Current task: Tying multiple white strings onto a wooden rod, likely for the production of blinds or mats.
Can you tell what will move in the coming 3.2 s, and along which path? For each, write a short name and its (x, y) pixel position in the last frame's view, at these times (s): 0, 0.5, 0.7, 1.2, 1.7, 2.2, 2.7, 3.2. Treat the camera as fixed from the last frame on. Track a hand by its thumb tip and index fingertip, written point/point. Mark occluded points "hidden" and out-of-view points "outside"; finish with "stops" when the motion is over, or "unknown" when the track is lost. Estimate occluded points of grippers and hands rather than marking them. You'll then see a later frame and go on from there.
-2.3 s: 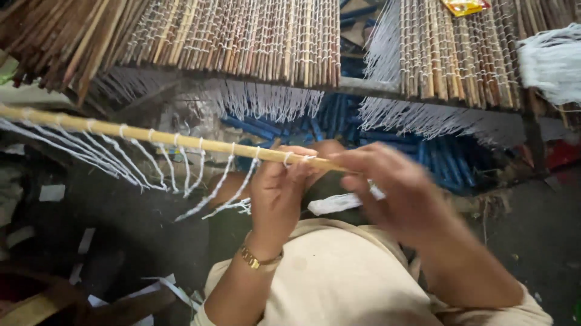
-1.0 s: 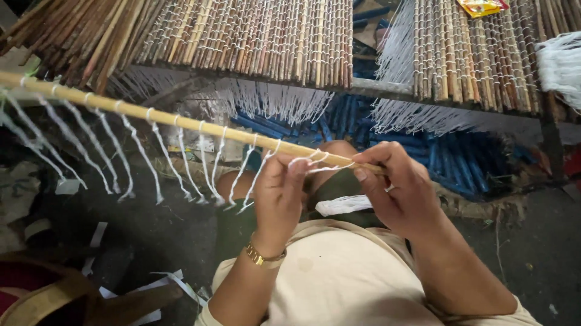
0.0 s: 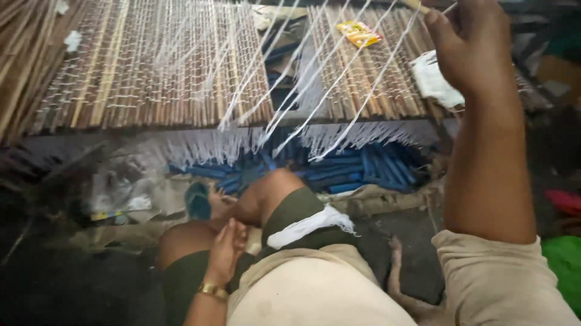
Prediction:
pale wooden rod with white strings: (413, 5) (367, 17) (354, 21) (330, 27) (272, 59) (268, 65) (261, 60) (261, 60)
left hand: (231, 220)/(242, 228) (230, 220)/(237, 226) (232, 220)/(238, 226) (235, 222)/(240, 227) (235, 223)/(242, 226) (207, 219)/(214, 223) (2, 147)/(15, 157) (19, 153)/(33, 151)

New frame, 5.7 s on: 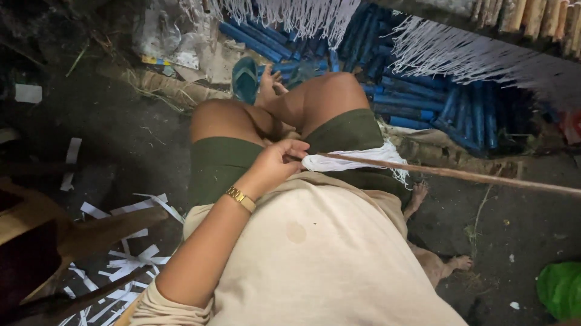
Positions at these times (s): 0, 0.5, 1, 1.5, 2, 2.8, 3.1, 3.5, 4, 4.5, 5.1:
brown wooden rod: hidden hidden (412, 124) (369, 140) (242, 74) (212, 81) (242, 81) (222, 77) (248, 79) (226, 79) (254, 86)
bundle of white strings: (354, 159) (353, 160) (299, 139) (301, 146) (335, 115) (330, 129) (318, 133) (328, 125) (328, 129) (329, 125) (327, 135)
left hand: (301, 167)/(306, 146) (298, 163)/(307, 139) (290, 121)/(284, 92) (227, 123)/(228, 106) (323, 112)/(320, 102) (300, 115)/(295, 133) (277, 114)/(286, 99) (328, 129)/(301, 135) (288, 111)/(286, 104) (316, 118)/(313, 124) (294, 120)/(294, 115)

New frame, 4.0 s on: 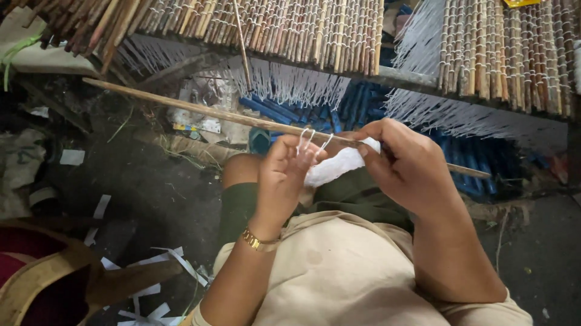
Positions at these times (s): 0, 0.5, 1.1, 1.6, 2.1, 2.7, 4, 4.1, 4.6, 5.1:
brown wooden rod: (286, 129) (270, 130) (289, 134) (270, 141) (297, 140) (297, 138) (347, 79) (350, 75) (346, 121) (284, 128)
bundle of white strings: (343, 162) (343, 160) (342, 168) (351, 164) (341, 165) (340, 168) (391, 130) (395, 128) (356, 162) (340, 159)
left hand: (314, 150)/(312, 145) (333, 155)/(331, 160) (318, 156)/(318, 153) (354, 168)/(348, 168) (295, 147)/(295, 145) (302, 161)/(291, 158) (232, 157)/(236, 165) (255, 148)/(259, 155) (268, 127)/(266, 97) (300, 135)/(313, 126)
right hand: (364, 143)/(357, 137) (362, 147)/(349, 140) (356, 148)/(365, 145) (344, 151)/(358, 151) (361, 148)/(365, 146) (366, 149)/(371, 151) unknown

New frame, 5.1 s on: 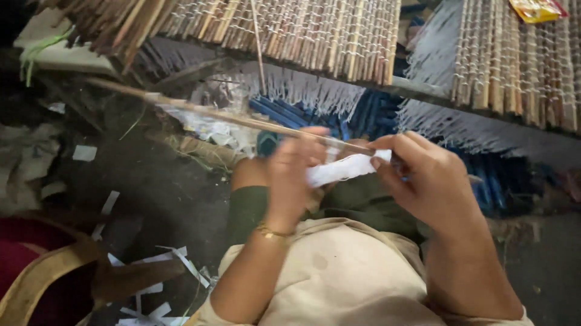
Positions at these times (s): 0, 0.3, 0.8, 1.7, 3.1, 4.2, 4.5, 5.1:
brown wooden rod: (295, 133) (236, 126) (232, 117) (245, 118) (223, 102) (272, 110) (304, 78) (227, 109)
bundle of white strings: (350, 167) (358, 170) (363, 165) (358, 168) (359, 163) (359, 156) (381, 144) (360, 154)
left hand: (311, 141)/(324, 133) (353, 163)/(358, 160) (352, 162)/(341, 172) (324, 152)/(326, 154) (341, 152)/(327, 150) (221, 129)/(230, 115) (235, 139)/(254, 160) (335, 140)/(349, 127)
right hand: (377, 160)/(373, 150) (377, 156)/(375, 151) (381, 152)/(378, 151) (374, 151)/(388, 153) (377, 144)/(388, 149) (389, 138)/(396, 136) (422, 106)/(427, 108) (378, 145)/(371, 138)

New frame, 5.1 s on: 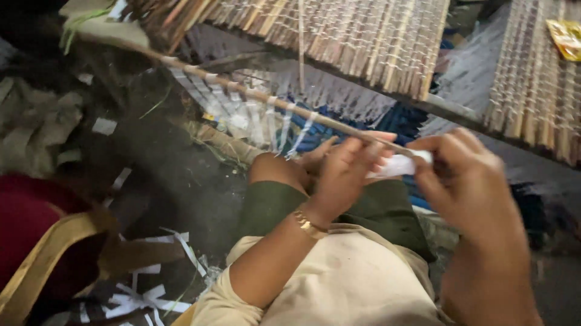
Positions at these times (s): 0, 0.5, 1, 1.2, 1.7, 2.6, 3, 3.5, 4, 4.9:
brown wooden rod: (272, 101) (253, 109) (248, 105) (251, 103) (248, 103) (252, 95) (255, 88) (246, 102) (248, 97) (221, 73)
bundle of white strings: (398, 165) (380, 176) (386, 172) (391, 172) (390, 174) (381, 175) (390, 169) (379, 174) (384, 174) (391, 170)
left hand: (375, 147)/(388, 137) (359, 153)/(366, 160) (378, 162)/(376, 165) (384, 172)/(386, 166) (384, 173)/(384, 165) (355, 153)/(359, 146) (390, 172)/(393, 168) (336, 144)/(340, 148) (355, 160)/(348, 154) (309, 133)/(323, 142)
right hand: (420, 159)/(412, 151) (409, 160)/(410, 160) (420, 154)/(405, 153) (410, 155)/(404, 154) (398, 158)/(403, 154) (408, 152)/(400, 150) (395, 160)/(399, 147) (412, 157)/(408, 155) (417, 155)/(414, 154) (408, 153)/(406, 152)

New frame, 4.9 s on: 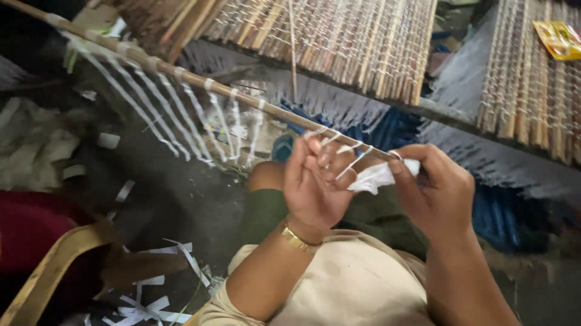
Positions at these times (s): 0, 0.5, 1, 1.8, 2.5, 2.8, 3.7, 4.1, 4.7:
brown wooden rod: (213, 87) (263, 69) (265, 80) (232, 95) (222, 134) (232, 133) (187, 101) (191, 91) (219, 97)
bundle of white strings: (383, 175) (398, 163) (383, 147) (373, 164) (511, 190) (465, 225) (381, 220) stops
left hand: (301, 141)/(314, 150) (282, 148)/(294, 171) (346, 160)/(353, 160) (364, 153)/(367, 156) (289, 145)/(301, 142) (304, 152)/(315, 149) (379, 183)/(381, 170) (383, 190)/(370, 182) (374, 168)/(371, 173)
right hand: (398, 158)/(396, 157) (430, 125)/(440, 126) (421, 126)/(411, 119) (397, 148)/(390, 146) outside (431, 205)/(419, 196) (392, 177)/(396, 166) (401, 174)/(393, 167) (413, 171)/(394, 157)

